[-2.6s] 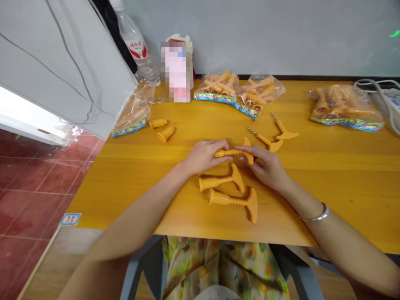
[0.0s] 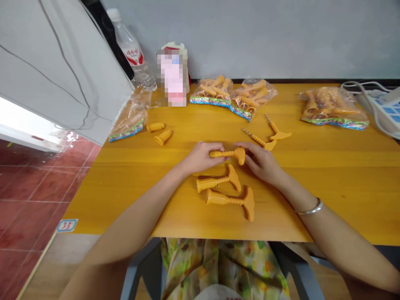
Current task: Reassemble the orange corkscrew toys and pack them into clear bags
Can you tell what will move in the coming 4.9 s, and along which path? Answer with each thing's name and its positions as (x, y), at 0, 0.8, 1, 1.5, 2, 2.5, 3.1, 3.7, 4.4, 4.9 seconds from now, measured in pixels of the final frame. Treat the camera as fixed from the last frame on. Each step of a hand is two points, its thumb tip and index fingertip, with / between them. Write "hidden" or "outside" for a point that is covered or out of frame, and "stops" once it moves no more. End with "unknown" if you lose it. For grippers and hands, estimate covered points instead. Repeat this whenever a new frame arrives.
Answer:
orange corkscrew toy: (229, 154) (235, 158) (235, 159) (228, 152) (226, 152) (218, 153) (222, 167) stops
orange corkscrew T-handle: (261, 142) (261, 142) (261, 142) (261, 142) (261, 142) (261, 142) (257, 140) (251, 145) (232, 156) (237, 152)
orange corkscrew sleeve: (163, 137) (163, 137) (163, 137) (163, 137) (163, 137) (163, 137) (183, 139) (205, 141) (216, 154) (215, 152)
left hand: (227, 157)/(223, 156) (229, 156)/(222, 155) (229, 158)/(223, 156) (229, 157)/(223, 159) (224, 153)/(219, 150) (225, 158)/(216, 152) (175, 129)/(170, 125) (217, 144)/(210, 138) (229, 159)/(223, 154) (230, 156)/(224, 150)
right hand: (243, 155)/(234, 145) (239, 150)/(247, 165) (240, 149)/(249, 167) (244, 157)/(234, 141) (242, 151)/(233, 144) (257, 145)/(256, 130) (255, 151)/(251, 138) (253, 148)/(245, 140) (242, 159)/(232, 154) (244, 153)/(239, 141)

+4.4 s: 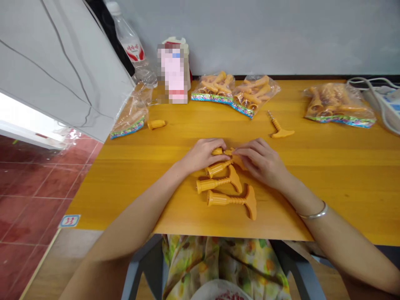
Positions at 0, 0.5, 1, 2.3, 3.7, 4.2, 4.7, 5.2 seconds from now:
orange corkscrew T-handle: (234, 152) (238, 148) (233, 148) (233, 150) (234, 149) (228, 136) (228, 126) (230, 128)
orange corkscrew sleeve: (217, 152) (216, 149) (216, 148) (219, 150) (219, 151) (213, 143) (214, 152) (215, 154)
left hand: (230, 157)/(224, 152) (231, 154)/(225, 148) (227, 150)/(222, 147) (227, 151)/(223, 148) (228, 153)/(222, 149) (229, 142)/(219, 143) (227, 132)/(225, 145) (230, 134)/(227, 147)
right hand: (244, 157)/(233, 152) (245, 151)/(240, 139) (245, 149)/(238, 138) (244, 152)/(237, 140) (240, 154)/(236, 145) (239, 154)/(236, 152) (234, 163)/(232, 162) (232, 169)/(229, 168)

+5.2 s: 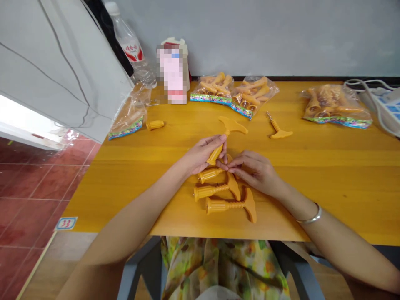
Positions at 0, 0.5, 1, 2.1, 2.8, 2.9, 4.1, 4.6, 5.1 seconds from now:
orange corkscrew T-handle: (229, 129) (226, 127) (231, 129) (220, 138) stops
orange corkscrew T-handle: (278, 130) (278, 130) (278, 130) (280, 132) (260, 143) (260, 143) (245, 150) stops
orange corkscrew sleeve: (214, 155) (214, 153) (217, 157) (202, 151) hidden hidden hidden hidden hidden
orange corkscrew sleeve: (155, 125) (155, 125) (155, 125) hidden (215, 138) (216, 139) (219, 153) stops
left hand: (229, 135)/(226, 148) (226, 130)/(224, 145) (233, 136)/(228, 150) (160, 130)/(163, 126) (213, 141)/(220, 132) (214, 142)/(220, 133) (229, 152)/(226, 146) stops
right hand: (231, 170)/(228, 168) (235, 162)/(230, 162) (237, 162)/(238, 164) (269, 137)/(273, 127) (281, 128)/(265, 136) (281, 129)/(265, 137) (248, 149)/(245, 148) (245, 150)/(242, 153) (246, 150)/(245, 156)

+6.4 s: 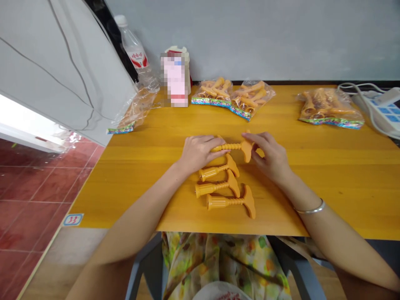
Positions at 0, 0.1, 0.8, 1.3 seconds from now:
right hand: (248, 147)/(241, 138) (244, 150)/(239, 148) (243, 149)/(242, 144) (242, 151)/(239, 147)

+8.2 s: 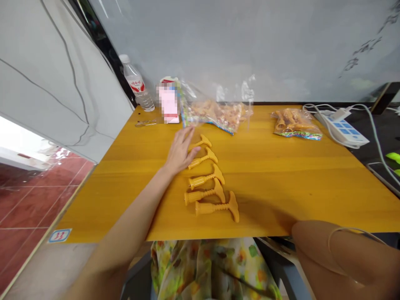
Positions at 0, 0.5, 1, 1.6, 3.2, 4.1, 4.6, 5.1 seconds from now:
empty clear bag with colorful header: (212, 102) (231, 153) (231, 153) (231, 153) (231, 153) (231, 153) (227, 150) (196, 156)
thin wire-frame eyeglasses: (149, 123) (149, 123) (148, 122) (166, 159) hidden hidden hidden hidden
left hand: (200, 148)/(197, 128) (184, 138)/(188, 132) (144, 127)/(137, 116) (152, 169)/(154, 176) unknown

